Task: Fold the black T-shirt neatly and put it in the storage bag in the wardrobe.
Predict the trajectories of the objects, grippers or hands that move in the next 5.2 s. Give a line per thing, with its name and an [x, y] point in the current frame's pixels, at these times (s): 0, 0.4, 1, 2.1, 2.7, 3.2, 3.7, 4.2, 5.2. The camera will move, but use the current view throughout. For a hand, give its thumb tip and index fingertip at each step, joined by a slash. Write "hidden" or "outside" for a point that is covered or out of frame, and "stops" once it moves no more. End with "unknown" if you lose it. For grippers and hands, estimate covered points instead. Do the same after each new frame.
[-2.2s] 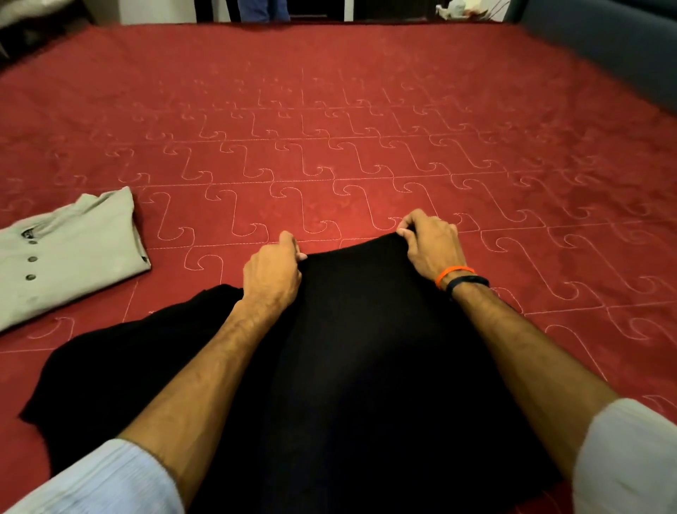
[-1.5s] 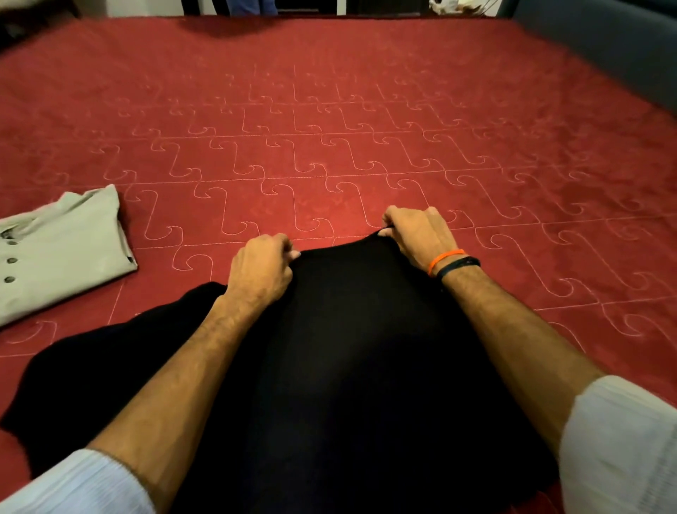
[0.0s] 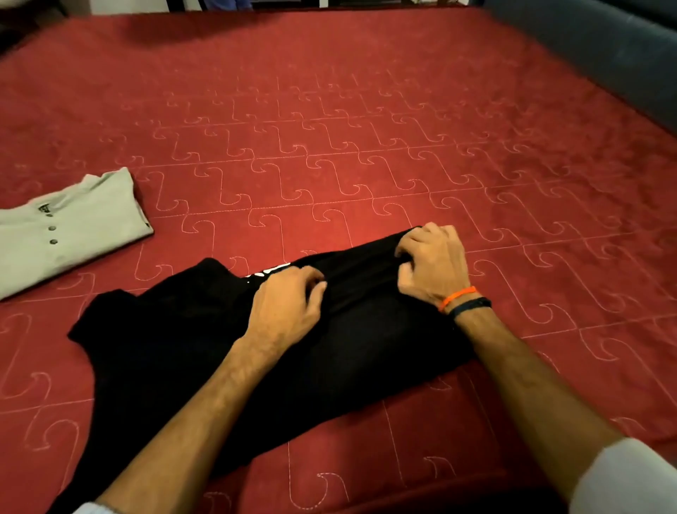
black printed T-shirt: [291, 355] [280, 340] [282, 348] [280, 356] [274, 367] [289, 359] [290, 358] [289, 360] [296, 350]
left hand: [323, 284]/[322, 275] [346, 295]/[317, 253] [349, 294]/[315, 254] [140, 320]/[128, 284] [66, 299]/[74, 325] [124, 351]/[88, 313] [162, 401]/[135, 387] [128, 475]/[126, 433] [162, 379]/[99, 337]
right hand: [407, 266]/[401, 259] [372, 257]/[401, 225] [364, 262]/[390, 230] [184, 298]/[197, 249] [146, 428]/[134, 404] [194, 410]/[201, 364] [205, 392]/[193, 354] [237, 382]/[223, 375] [158, 370]/[194, 307]

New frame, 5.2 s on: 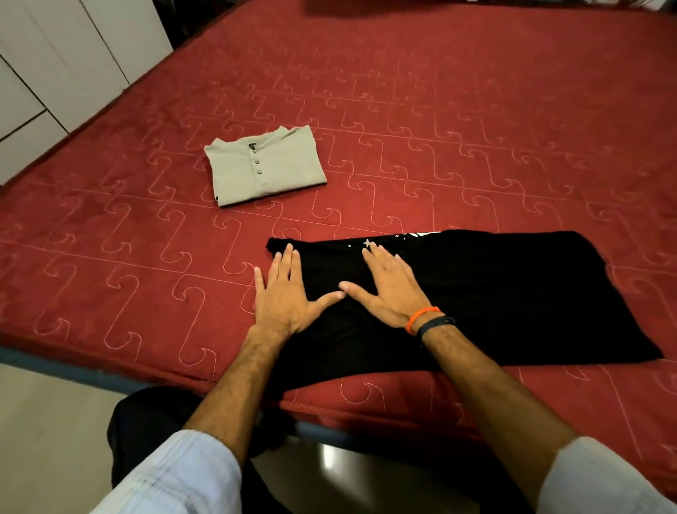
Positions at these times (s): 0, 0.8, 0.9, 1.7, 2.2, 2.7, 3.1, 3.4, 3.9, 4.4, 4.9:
black printed T-shirt: [450, 302] [412, 301] [416, 302] [422, 296] [398, 299] [376, 305] [376, 312] [373, 309] [372, 306] [377, 305] [346, 303]
left hand: [342, 291]/[293, 249] [556, 302]/[517, 256] [571, 303]/[528, 254] [569, 301]/[527, 256] [452, 221]/[467, 236] [390, 277]/[377, 242] [408, 255]/[399, 238] [399, 259]/[384, 234] [428, 305]/[401, 271] [429, 292]/[401, 259] [350, 248]/[354, 248]
right hand: [344, 283]/[366, 246] [578, 281]/[606, 273] [583, 277]/[622, 277] [586, 254]/[592, 250] [472, 251]/[478, 234] [448, 287]/[453, 266] [436, 268]/[439, 246] [422, 267]/[442, 237] [442, 294]/[459, 264] [460, 288]/[469, 283] [343, 282]/[345, 273]

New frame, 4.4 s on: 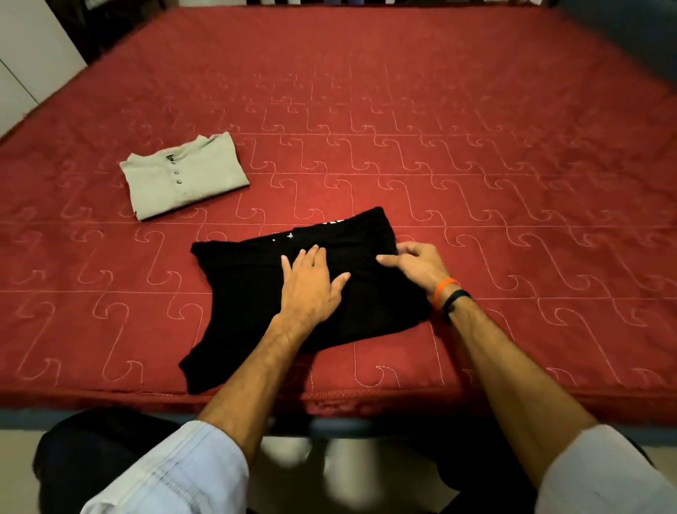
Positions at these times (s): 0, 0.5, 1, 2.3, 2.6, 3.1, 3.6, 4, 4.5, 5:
black printed T-shirt: [301, 291] [262, 292] [239, 305] [234, 307] [232, 308] [230, 306] [233, 307] [226, 294] [242, 292] [262, 269]
left hand: [346, 271]/[320, 245] [262, 240]/[265, 239] [198, 300]/[170, 285] [222, 322]/[205, 293] [209, 326]/[176, 309] [204, 330]/[189, 343] [203, 331]/[192, 344] [166, 326]/[179, 324] [192, 300]/[168, 284] [190, 271]/[181, 255]
right hand: [371, 263]/[383, 258] [252, 271]/[257, 263] [250, 297]/[267, 260] [247, 323]/[262, 276] [236, 326]/[250, 291] [177, 403]/[208, 329] [191, 388]/[204, 326] [234, 328]/[205, 296] [265, 284]/[221, 276] [312, 245]/[297, 233]

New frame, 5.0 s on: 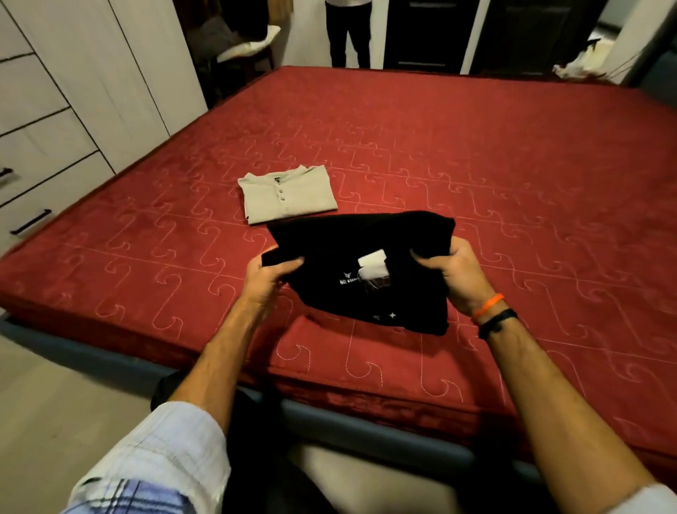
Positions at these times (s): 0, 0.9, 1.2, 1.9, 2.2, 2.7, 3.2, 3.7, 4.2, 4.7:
black printed T-shirt: [365, 270] [385, 326] [385, 323] [382, 320] [382, 322] [384, 322] [380, 317] [320, 225] [286, 190] [288, 191]
left hand: [308, 263]/[301, 250] [324, 277]/[320, 285] [329, 271]/[327, 279] [350, 283]/[335, 279] [366, 312]/[338, 282] [348, 309]/[307, 303] [337, 295]/[325, 298] [285, 216]/[281, 221] [253, 183]/[249, 191] [264, 189]/[255, 199]
right hand: [409, 257]/[402, 244] [439, 287]/[441, 286] [451, 281]/[448, 282] [420, 288]/[430, 282] [397, 314]/[430, 285] [426, 311]/[451, 315] [424, 296]/[435, 293] [357, 203]/[365, 202] [318, 173]/[325, 175] [307, 172]/[320, 189]

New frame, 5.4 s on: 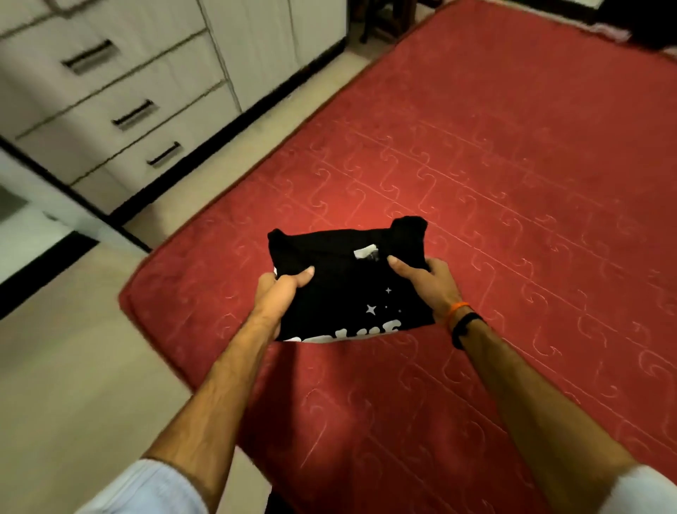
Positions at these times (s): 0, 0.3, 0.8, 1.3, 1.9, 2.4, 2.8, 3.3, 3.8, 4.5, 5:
black printed T-shirt: [349, 284] [147, 291] outside outside hidden hidden hidden hidden outside outside outside
light grey buttoned shirt: [344, 339] [113, 378] outside outside hidden hidden hidden hidden outside outside hidden
left hand: [316, 273]/[308, 278] [91, 291]/[94, 291] outside unknown
right hand: [387, 260]/[390, 262] [199, 247]/[202, 238] outside outside unknown

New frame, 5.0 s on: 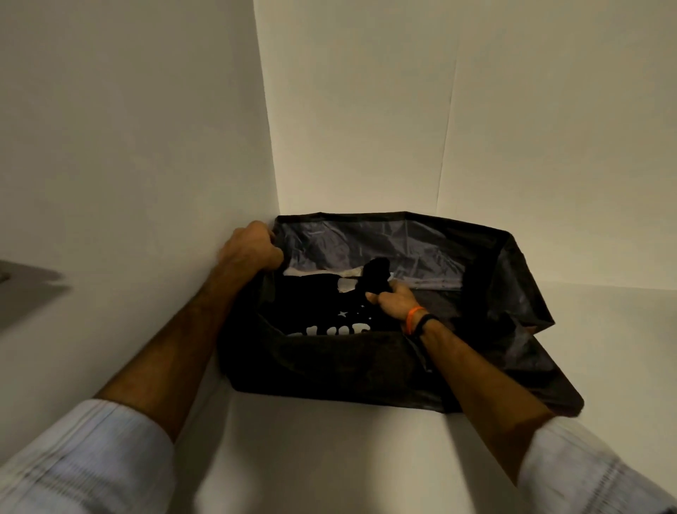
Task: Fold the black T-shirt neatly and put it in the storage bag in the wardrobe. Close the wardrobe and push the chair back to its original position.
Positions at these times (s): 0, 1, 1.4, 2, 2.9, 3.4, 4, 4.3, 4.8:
black printed T-shirt: [328, 302] [326, 308] [349, 338] hidden hidden hidden hidden hidden hidden
dark grey fabric storage bag: [386, 334] [378, 348] [459, 433] [484, 474] [431, 386] [416, 372] [520, 481] hidden hidden
left hand: [274, 256]/[268, 235] [277, 259]/[269, 240] [385, 314]/[367, 313] [338, 336]/[336, 323] [258, 290]/[270, 269] [255, 284]/[272, 260] [260, 338]/[257, 283] outside unknown
right hand: [369, 298]/[371, 293] [365, 296]/[376, 283] [396, 304]/[401, 308] [420, 337]/[405, 309] [566, 301]/[535, 282] [593, 295]/[545, 276] [512, 356]/[483, 303] outside/[424, 468] unknown

